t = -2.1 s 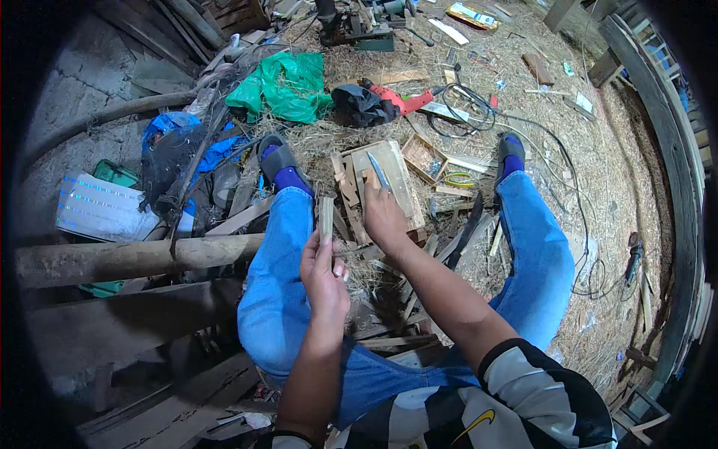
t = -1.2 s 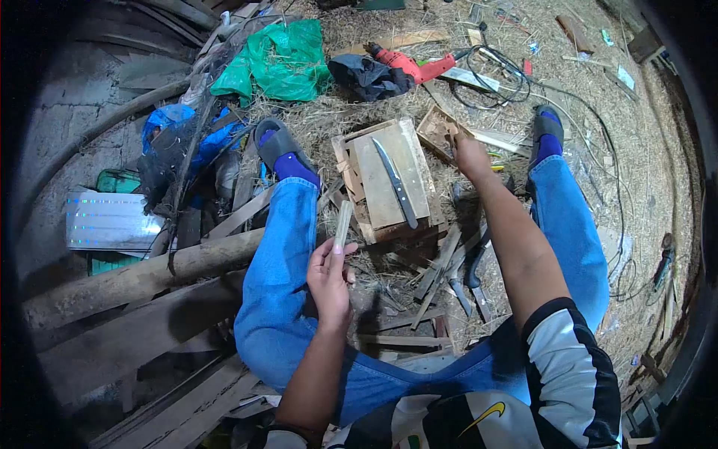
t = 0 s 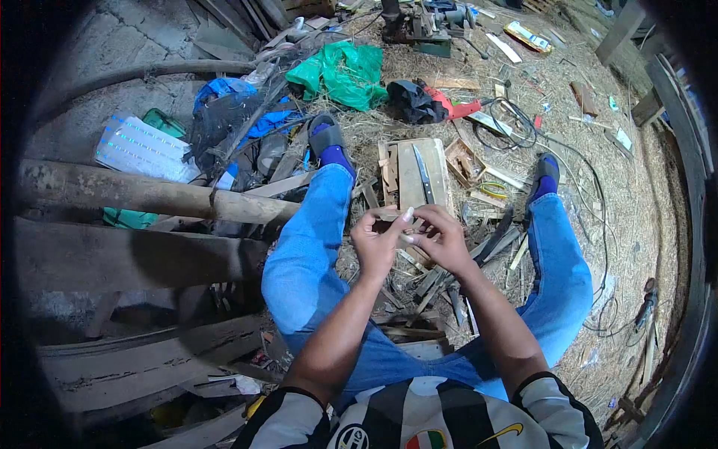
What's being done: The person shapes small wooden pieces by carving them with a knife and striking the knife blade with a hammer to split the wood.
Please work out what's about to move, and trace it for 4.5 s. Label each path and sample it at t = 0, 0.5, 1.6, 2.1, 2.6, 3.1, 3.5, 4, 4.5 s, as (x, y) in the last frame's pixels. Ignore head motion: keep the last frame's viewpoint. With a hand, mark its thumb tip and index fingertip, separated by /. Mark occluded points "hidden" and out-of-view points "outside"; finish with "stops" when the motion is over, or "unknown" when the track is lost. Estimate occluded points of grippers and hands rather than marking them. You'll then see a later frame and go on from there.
small knife with dark handle: (424, 176) (424, 176) (431, 180) (452, 182) stops
small wooden piece: (390, 214) (400, 209) (415, 195) (409, 196) (413, 195) (415, 195) (414, 196) (408, 199) (407, 199)
long machete with black handle: (494, 239) (494, 239) (494, 239) (494, 239) (494, 239) (492, 242) (506, 225) (429, 185) (424, 191)
left hand: (404, 215)/(395, 209) (405, 214)/(398, 204) (418, 199)/(411, 194) (411, 202)/(404, 193) (415, 200)/(409, 193) (416, 200)/(411, 193) (419, 201)/(412, 192) (414, 201)/(410, 191) (413, 200)/(408, 194)
right hand: (412, 238)/(413, 214) (452, 211)/(458, 198) (439, 207)/(452, 199) (473, 203)/(470, 207) (461, 209)/(461, 214) (469, 265)/(486, 267) (484, 244)/(491, 252) (436, 236)/(446, 227) (431, 238)/(443, 229)

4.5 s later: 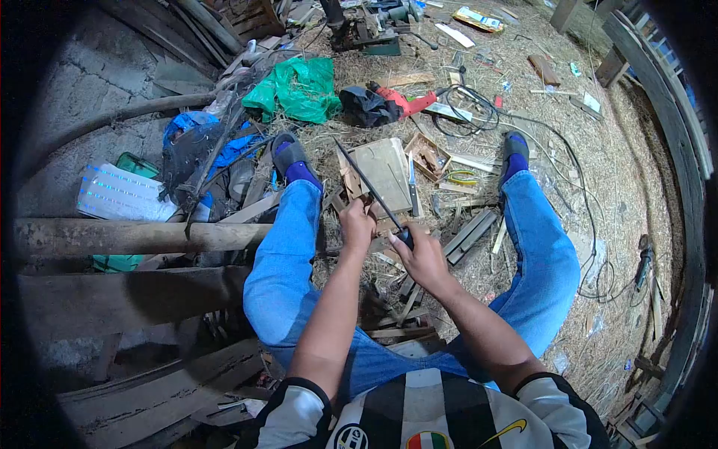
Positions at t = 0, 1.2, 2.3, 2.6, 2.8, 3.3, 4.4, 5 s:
long machete with black handle: (374, 193) (375, 191) (378, 198) (380, 198) (384, 200) (370, 194) (368, 171) (372, 171)
left hand: (374, 203)/(369, 198) (371, 204)/(370, 195) (378, 231)/(403, 239) (374, 253)/(401, 237) (368, 253)/(397, 236) (361, 240)/(378, 244) (337, 209)/(339, 231) (340, 214)/(343, 235)
right hand: (393, 238)/(404, 227) (392, 237)/(404, 230) (391, 241)/(407, 234) (391, 242)/(411, 238) (389, 241)/(407, 238) (377, 207)/(376, 184) (373, 194)/(374, 181) (372, 194)/(376, 184)

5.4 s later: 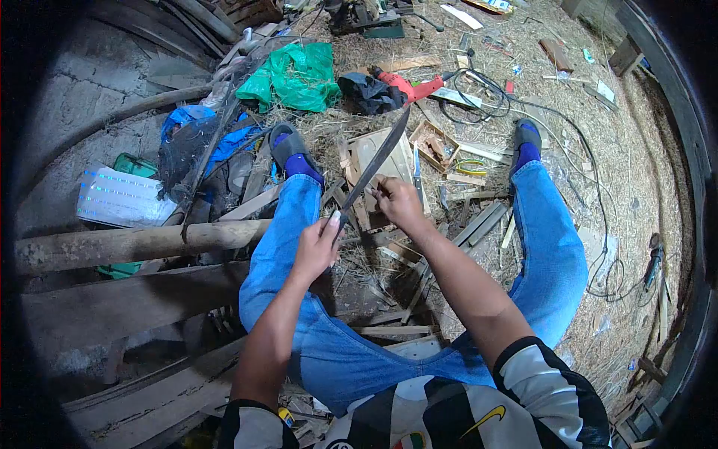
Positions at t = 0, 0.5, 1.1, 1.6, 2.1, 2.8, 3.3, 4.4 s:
right hand: (374, 192)/(378, 184) (374, 191)/(375, 179) (372, 192)/(376, 179) (460, 183)/(464, 180) (463, 200)/(463, 189) (473, 199)/(473, 196) (481, 187)/(482, 179) (459, 185)/(461, 178)

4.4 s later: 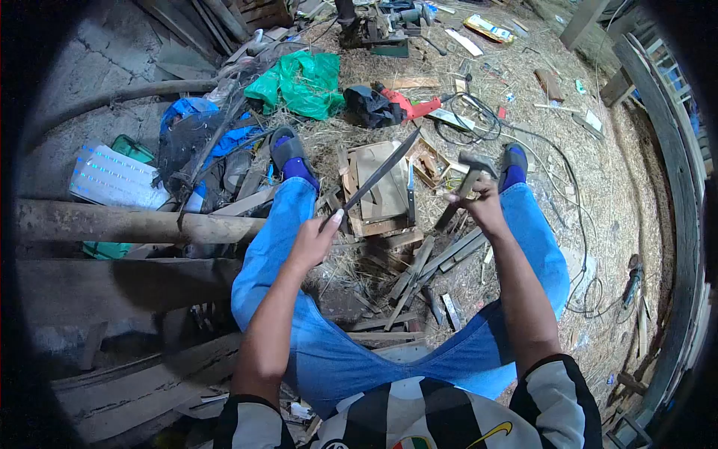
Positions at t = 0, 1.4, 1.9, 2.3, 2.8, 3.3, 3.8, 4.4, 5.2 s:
claw hammer with wooden handle: (461, 193) (336, 207) (211, 220) (273, 197) (323, 204) (328, 222) (168, 272) (238, 243) (214, 256)
right hand: (453, 196)/(455, 190) (396, 209)/(403, 194) (398, 196)/(399, 181) (400, 198)/(403, 182) (400, 204)/(405, 193) (417, 228)/(417, 206) (417, 218)/(416, 184) (418, 219)/(420, 186) (424, 212)/(428, 182)

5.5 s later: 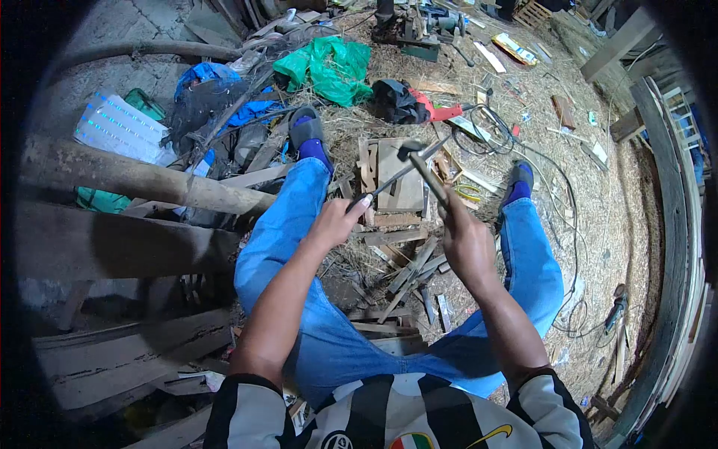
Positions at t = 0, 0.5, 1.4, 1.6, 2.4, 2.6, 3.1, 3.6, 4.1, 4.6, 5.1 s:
long machete with black handle: (398, 174) (400, 175) (402, 177) (402, 179) (398, 182) (400, 182) (397, 186) (397, 193) (395, 192) (390, 197) (390, 197)
claw hammer with wooden handle: (431, 182) (440, 180) (455, 177) (437, 193) (436, 195) (446, 191) (435, 195) (432, 204) (447, 197) (426, 163) (395, 153)
left hand: (367, 200)/(351, 220) (369, 203)/(350, 224) (371, 203)/(352, 221) (372, 205)/(352, 222) (369, 205)/(352, 220) (369, 208)/(353, 221) (367, 209)/(351, 220) (372, 210)/(356, 220) (369, 214)/(354, 225) stops
right hand: (447, 218)/(448, 193) (450, 212)/(454, 187) (455, 209)/(462, 185) (447, 217)/(449, 196) (444, 220)/(448, 198) (447, 217)/(457, 194) (441, 221)/(446, 198) (437, 226)/(442, 207) (444, 221)/(452, 201) (398, 181)/(417, 174) (396, 173)/(409, 172)

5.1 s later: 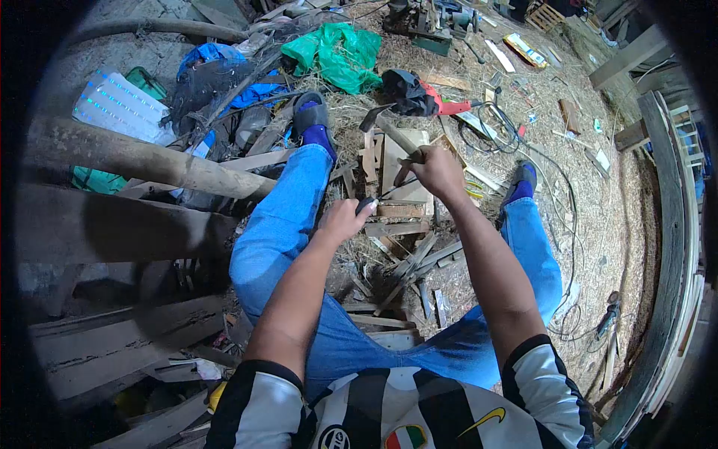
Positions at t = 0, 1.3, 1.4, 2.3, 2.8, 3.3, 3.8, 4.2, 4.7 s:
small wooden piece: (403, 174) (430, 172) (430, 174) (418, 157) (411, 183) (411, 178) (413, 179) (413, 176) (422, 175)
long machete with black handle: (396, 189) (399, 183) (400, 171) (380, 156) (379, 163) (381, 161) stops
claw hammer with wooden handle: (405, 144) (477, 163) (475, 158) (444, 164) (447, 190) (445, 182) (456, 185) (450, 181) (456, 156)
left hand: (372, 206)/(357, 211) (366, 204)/(346, 219) (361, 199)/(343, 214) (352, 185)/(338, 212) (354, 188)/(342, 214) (354, 186)/(343, 210) (361, 188)/(351, 213) (361, 190)/(352, 217) (362, 187)/(363, 213)
right hand: (405, 164)/(418, 164) (461, 162)/(459, 169) (456, 162)/(457, 169) (431, 175)/(431, 180) (436, 192)/(435, 199) (436, 183)/(437, 195) (439, 190)/(440, 198) (435, 183)/(436, 191) (436, 168)/(442, 172)

